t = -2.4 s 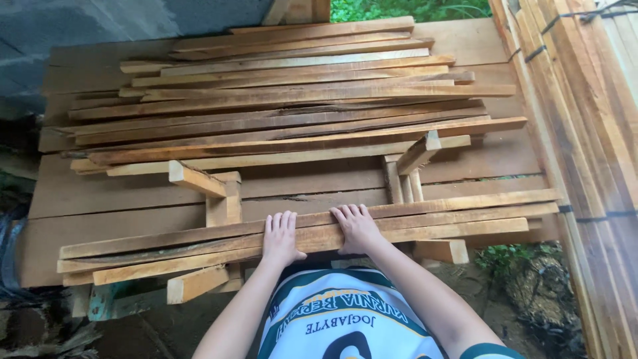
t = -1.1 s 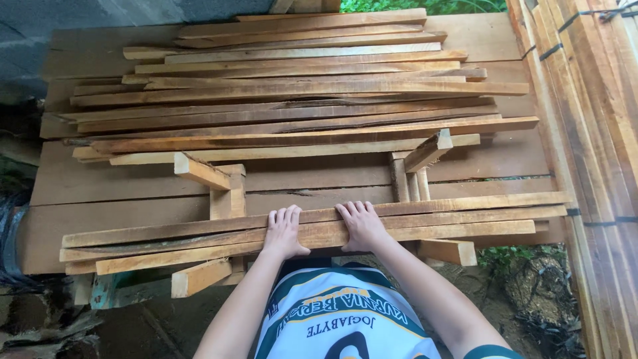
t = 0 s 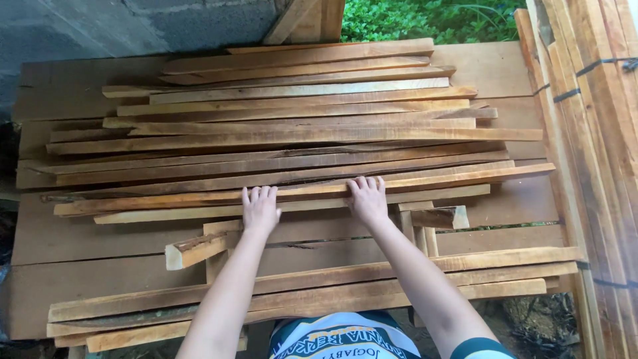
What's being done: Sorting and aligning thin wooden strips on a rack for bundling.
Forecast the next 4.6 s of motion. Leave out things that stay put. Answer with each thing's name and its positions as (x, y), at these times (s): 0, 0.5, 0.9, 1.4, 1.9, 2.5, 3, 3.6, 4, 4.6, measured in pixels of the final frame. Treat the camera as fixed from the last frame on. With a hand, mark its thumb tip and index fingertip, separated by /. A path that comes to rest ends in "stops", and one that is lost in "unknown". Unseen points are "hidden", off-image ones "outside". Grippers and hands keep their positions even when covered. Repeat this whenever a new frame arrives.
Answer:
long orange wooden strip with dark middle patch: (309, 189) (319, 191) (319, 199) (329, 271) (335, 294) (338, 295) (340, 296) (335, 281) (333, 277) (336, 290)
left hand: (280, 213)/(273, 189) (273, 204)/(272, 185) (269, 212)/(268, 194) (289, 286)/(291, 266) (297, 312)/(295, 294) (299, 306)/(296, 291) (308, 309)/(302, 292) (302, 294)/(299, 278) (301, 275)/(301, 273) (305, 316)/(302, 295)
right hand: (349, 203)/(350, 182) (356, 202)/(356, 180) (361, 209)/(363, 187) (373, 277)/(376, 258) (368, 300)/(367, 281) (369, 302)/(368, 285) (366, 304)/(369, 288) (366, 289)/(369, 271) (362, 293)/(366, 274) (365, 302)/(368, 283)

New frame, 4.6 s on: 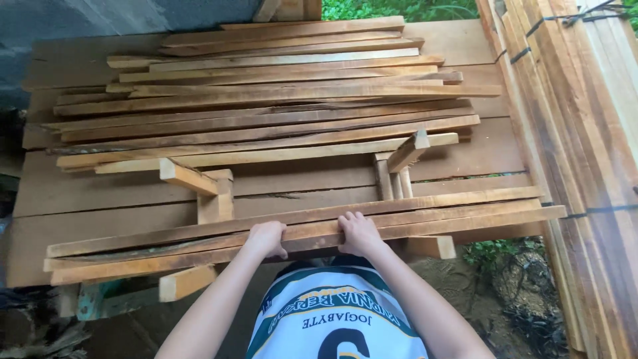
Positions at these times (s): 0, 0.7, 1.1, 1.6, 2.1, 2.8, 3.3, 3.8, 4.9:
long orange wooden strip with dark middle patch: (313, 235) (306, 235) (303, 198) (311, 199) stops
pale yellow wooden strip with tapered end: (279, 155) (279, 155) (279, 155) (279, 155) (284, 159) (291, 160) (297, 243) (302, 251) (305, 250)
left hand: (283, 258)/(280, 241) (283, 253)/(280, 240) (283, 208)/(282, 197) (267, 181)/(259, 161) (258, 177)/(257, 165) (263, 183)/(260, 163) (286, 258)/(284, 243) stops
right hand: (341, 248)/(344, 231) (339, 246)/(343, 231) (336, 203)/(336, 189) (328, 176)/(332, 153) (333, 171)/(336, 158) (352, 178)/(360, 154) (348, 248)/(350, 233) (352, 256)/(353, 239) (347, 252)/(348, 235)

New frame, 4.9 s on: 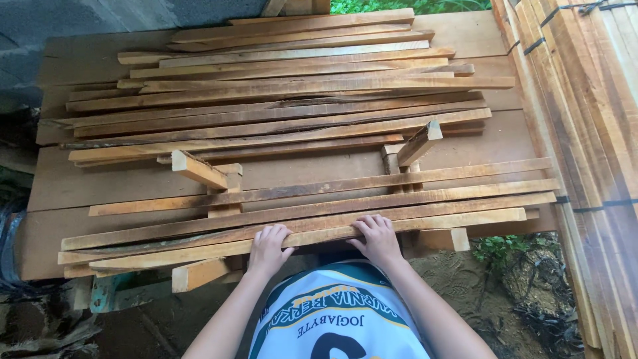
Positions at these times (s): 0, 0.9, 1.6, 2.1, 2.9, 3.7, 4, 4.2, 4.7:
left hand: (291, 249)/(290, 235) (298, 252)/(298, 233) (326, 248)/(301, 204) (317, 250)/(300, 204) (308, 253)/(301, 207) (307, 201)/(298, 199) (280, 157)/(269, 138) (275, 161)/(263, 139) (273, 169)/(264, 146)
right hand: (352, 241)/(353, 225) (347, 244)/(348, 226) (335, 243)/(341, 227) (333, 243)/(333, 225) (321, 214)/(335, 207) (313, 200)/(329, 202) (324, 149)/(335, 127) (324, 152)/(337, 126) (330, 160)/(339, 132)

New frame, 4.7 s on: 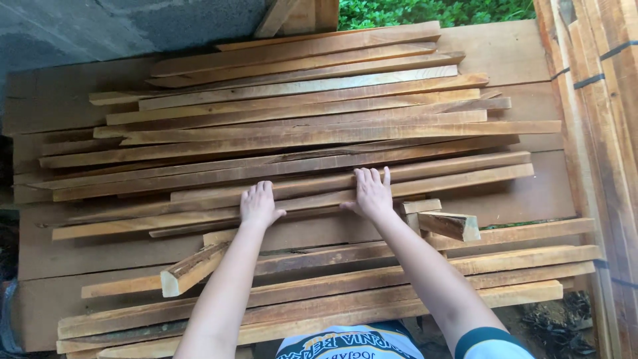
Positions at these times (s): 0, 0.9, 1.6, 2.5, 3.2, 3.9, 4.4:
pale yellow wooden strip with tapered end: (334, 315) (334, 315) (334, 315) (334, 315) (334, 315) (327, 264) (317, 253)
long brown wooden strip: (291, 168) (291, 168) (305, 181) (349, 274) (327, 288) (322, 283) (323, 285)
left hand: (281, 214)/(269, 186) (287, 191)/(268, 163) (283, 201)/(271, 186) (307, 287)/(310, 263) (318, 312)/(310, 291) (294, 276)/(296, 258) (310, 298)/(303, 278)
right hand: (345, 207)/(356, 174) (338, 187)/(353, 158) (348, 192)/(355, 175) (381, 269)/(399, 248) (363, 305)/(369, 285) (366, 277)/(363, 259) (354, 300)/(359, 277)

